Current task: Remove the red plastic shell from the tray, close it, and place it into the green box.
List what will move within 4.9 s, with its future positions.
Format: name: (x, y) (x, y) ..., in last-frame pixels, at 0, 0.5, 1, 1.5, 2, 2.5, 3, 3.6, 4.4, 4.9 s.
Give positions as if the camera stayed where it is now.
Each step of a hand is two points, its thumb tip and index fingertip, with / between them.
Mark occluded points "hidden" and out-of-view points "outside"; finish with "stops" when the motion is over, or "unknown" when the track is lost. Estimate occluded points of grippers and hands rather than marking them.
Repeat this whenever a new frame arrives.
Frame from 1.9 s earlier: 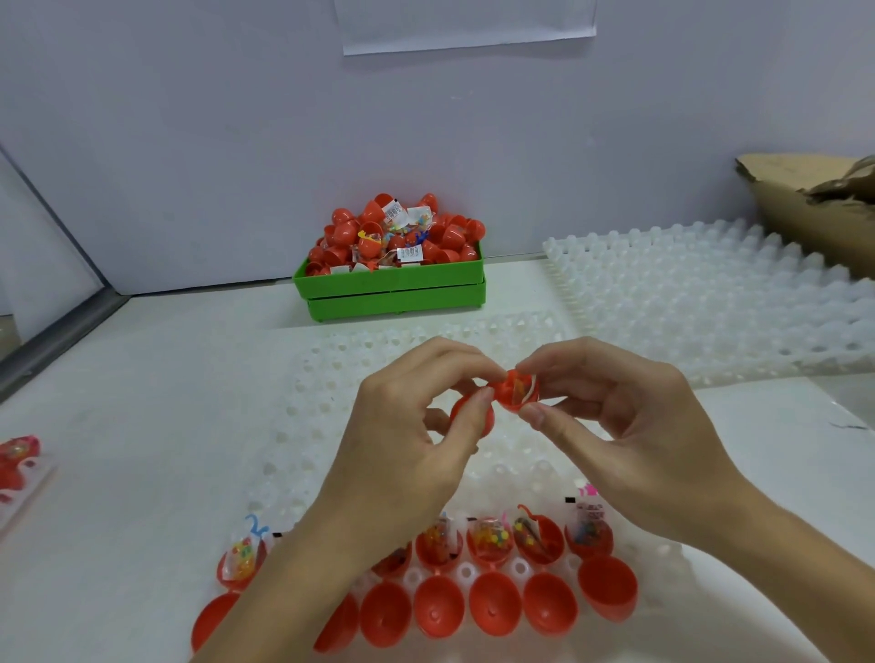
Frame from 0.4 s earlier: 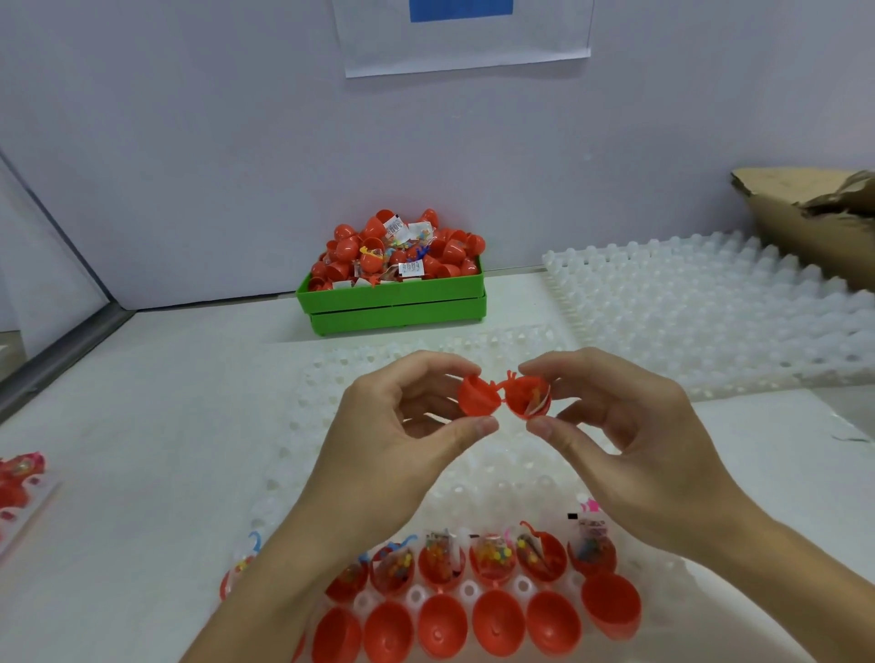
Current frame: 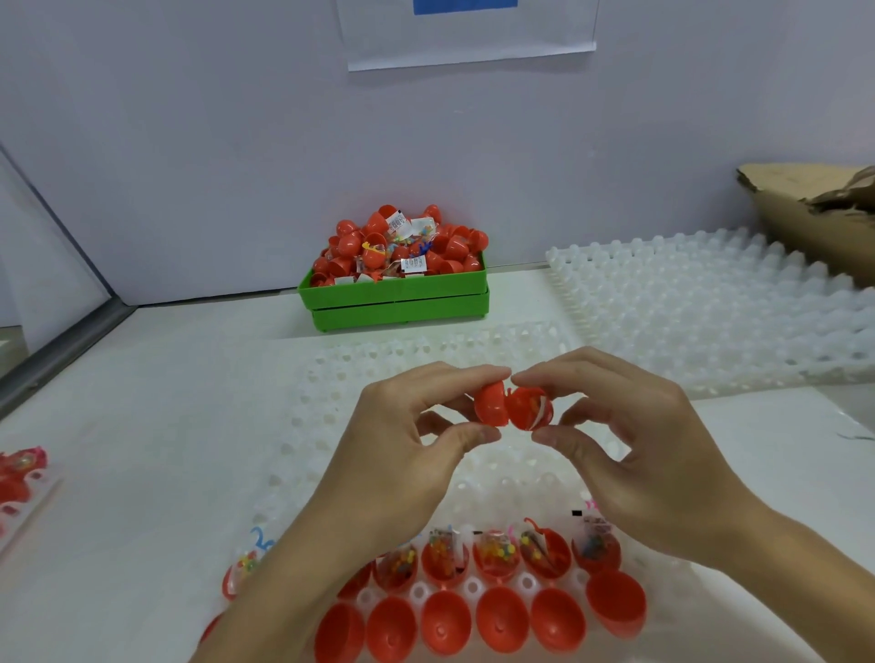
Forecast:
red plastic egg shell: (513, 406) (518, 409) (517, 415) (515, 423) (519, 414) (507, 401) (514, 405) (513, 403) (518, 388) (509, 397)
left hand: (486, 429)/(518, 370) (495, 429)/(532, 372) (530, 439)/(537, 406) (505, 452)/(518, 403) (532, 448)/(527, 389) (506, 423)/(522, 374) (554, 441)/(525, 384) (522, 432)/(542, 370) (507, 404)/(507, 376) (493, 410)/(518, 374)
right hand: (535, 428)/(511, 386) (540, 420)/(525, 405) (534, 428)/(530, 387) (521, 445)/(516, 406) (535, 434)/(525, 395) (520, 421)/(517, 373) (506, 407)/(498, 375) (510, 422)/(482, 377) (511, 419)/(514, 381) (501, 425)/(500, 355)

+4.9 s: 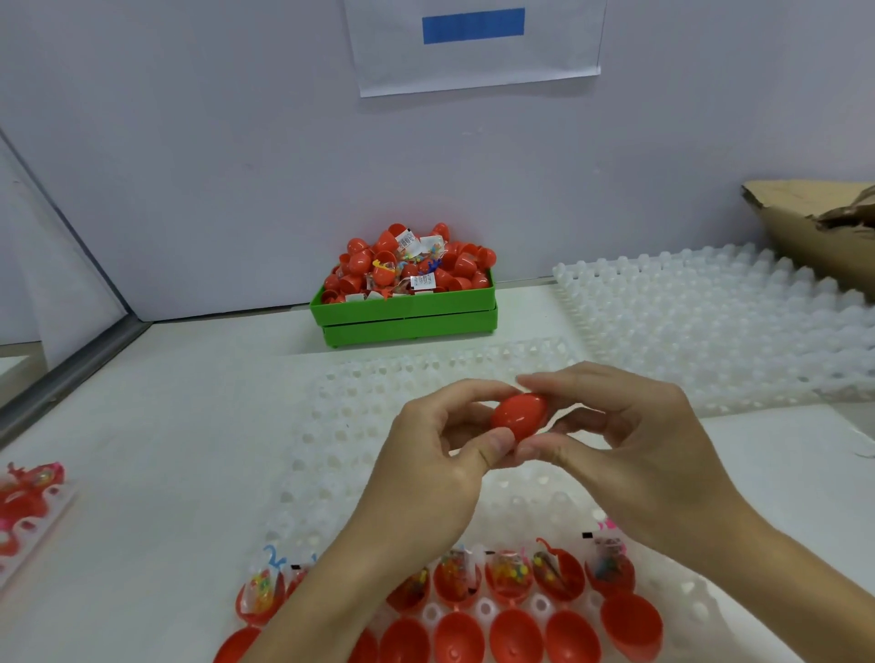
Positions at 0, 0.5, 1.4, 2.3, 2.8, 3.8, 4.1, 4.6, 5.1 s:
red plastic egg shell: (520, 416) (440, 356) (512, 419) (824, 167) hidden hidden hidden hidden hidden
red plastic egg shell with pink toy: (622, 597) (622, 597) (622, 597) (622, 597) (622, 597) (622, 597) (613, 602) (588, 507) (535, 427)
left hand: (504, 428)/(528, 393) (453, 370)/(448, 354) (546, 453)/(523, 386) (514, 417)/(496, 384) (509, 433)/(508, 441) (500, 463)/(500, 467) (503, 465)/(502, 460) (508, 455)/(514, 442) (535, 471)/(534, 430)
right hand: (513, 444)/(511, 374) (569, 384)/(562, 343) (522, 430)/(506, 386) (857, 160)/(781, 177) (638, 278)/(615, 283) (630, 630)/(529, 517) (621, 619)/(532, 516) (598, 512)/(542, 438) (546, 441)/(524, 371)

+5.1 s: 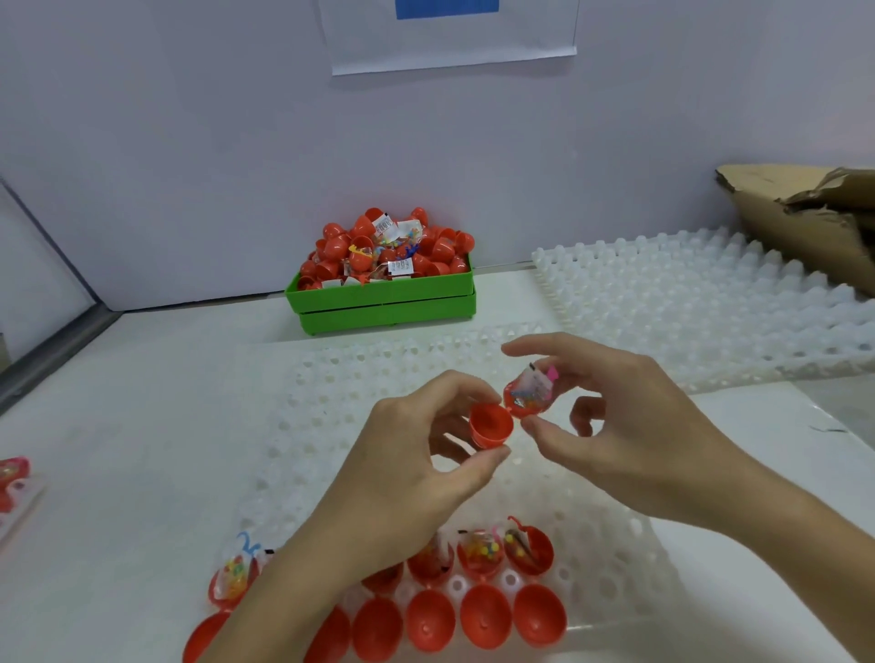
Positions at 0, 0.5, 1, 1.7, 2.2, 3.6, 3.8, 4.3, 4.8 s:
red plastic egg shell with pink toy: (510, 409) (496, 400) (495, 395) (495, 395) (497, 410) (484, 408) (484, 409) (491, 412) (496, 410)
left hand: (506, 451)/(505, 411) (481, 434)/(497, 398) (483, 425)/(479, 385) (484, 415)/(490, 367) (494, 419)/(511, 368) (489, 419)/(498, 400) (490, 417)/(507, 398) (499, 434)/(498, 380) (495, 434)/(505, 377)
right hand: (517, 422)/(496, 353) (508, 416)/(505, 359) (508, 410)/(518, 370) (512, 409)/(490, 370) (507, 431)/(486, 376) (501, 425)/(489, 377) (495, 430)/(490, 378) (495, 431)/(487, 387) (505, 421)/(502, 392)

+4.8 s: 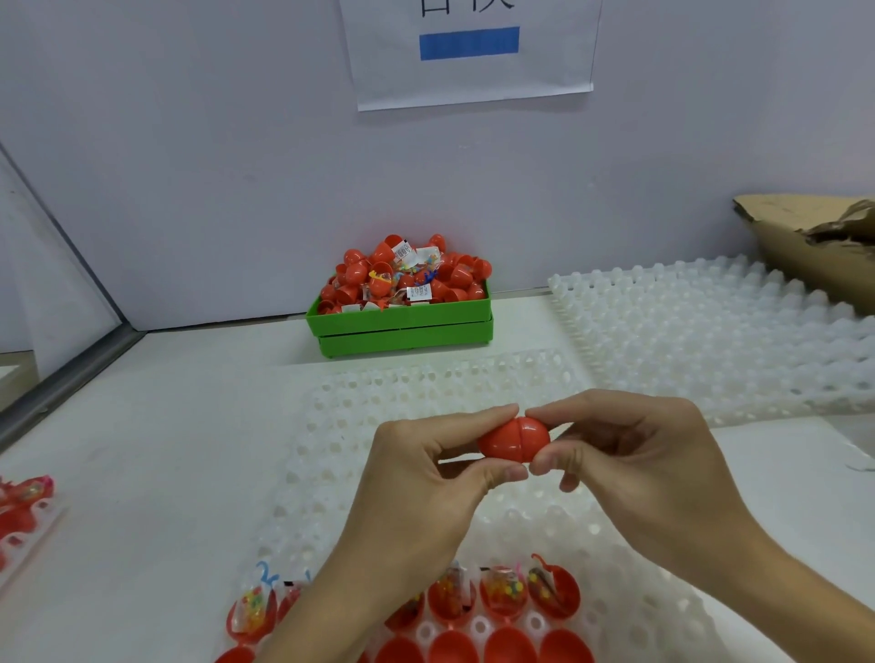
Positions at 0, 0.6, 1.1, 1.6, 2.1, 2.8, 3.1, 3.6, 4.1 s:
red plastic egg shell with pink toy: (515, 440) (513, 449) (505, 443) (521, 429) (515, 435) (499, 419) (502, 424) (446, 413) (455, 419)
left hand: (518, 468)/(530, 411) (500, 462)/(529, 411) (509, 457)/(521, 424) (548, 454)/(540, 396) (522, 452)/(537, 398) (512, 443)/(497, 397) (511, 449)/(503, 391) (499, 411)/(461, 403) (510, 441)/(464, 409)
right hand: (529, 455)/(527, 426) (527, 460)/(511, 436) (479, 469)/(471, 439) (525, 458)/(498, 401) (519, 472)/(492, 405) (515, 441)/(506, 411) (519, 434)/(514, 408) (523, 431)/(511, 416) (510, 428)/(485, 420)

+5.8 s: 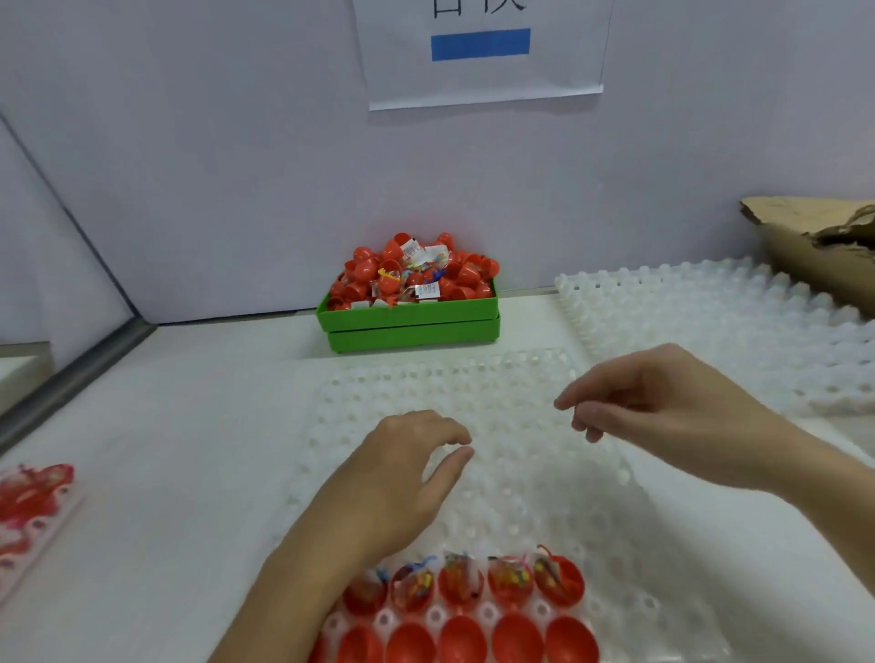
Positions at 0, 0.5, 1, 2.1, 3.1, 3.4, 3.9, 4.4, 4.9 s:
red plastic egg shell with red toy: (565, 612) (565, 612) (562, 603) (513, 433) (513, 441) (514, 440) (518, 429) (525, 433) (528, 431)
left hand: (472, 444)/(479, 436) (482, 450)/(483, 423) (485, 452)/(484, 419) (506, 465)/(512, 431) (517, 466)/(537, 408) (516, 465)/(534, 407) (517, 461)/(505, 412) (527, 461)/(525, 416) (533, 457)/(529, 405)
right hand: (577, 413)/(556, 417) (528, 585)/(458, 499) (511, 560)/(463, 474) (524, 459)/(528, 420) (531, 449)/(527, 404) (532, 448)/(537, 423) (540, 448)/(536, 393) (525, 454)/(530, 418) (541, 447)/(521, 411)

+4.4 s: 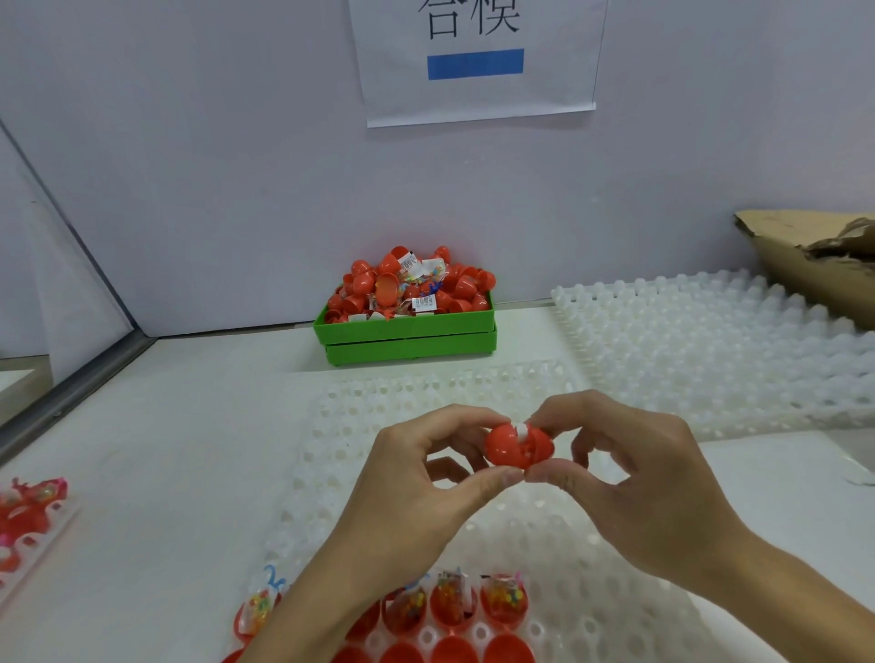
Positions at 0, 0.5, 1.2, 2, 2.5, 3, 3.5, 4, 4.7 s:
left hand: (521, 474)/(518, 429) (527, 470)/(523, 418) (524, 480)/(521, 448) (518, 462)/(526, 406) (518, 469)/(525, 412) (521, 472)/(522, 415) (522, 466)/(522, 413) (516, 457)/(517, 407) (541, 449)/(545, 417)
right hand: (519, 467)/(524, 431) (535, 461)/(515, 424) (535, 467)/(513, 447) (531, 459)/(526, 418) (535, 457)/(527, 425) (533, 461)/(525, 427) (533, 461)/(525, 427) (502, 454)/(483, 422) (500, 463)/(469, 419)

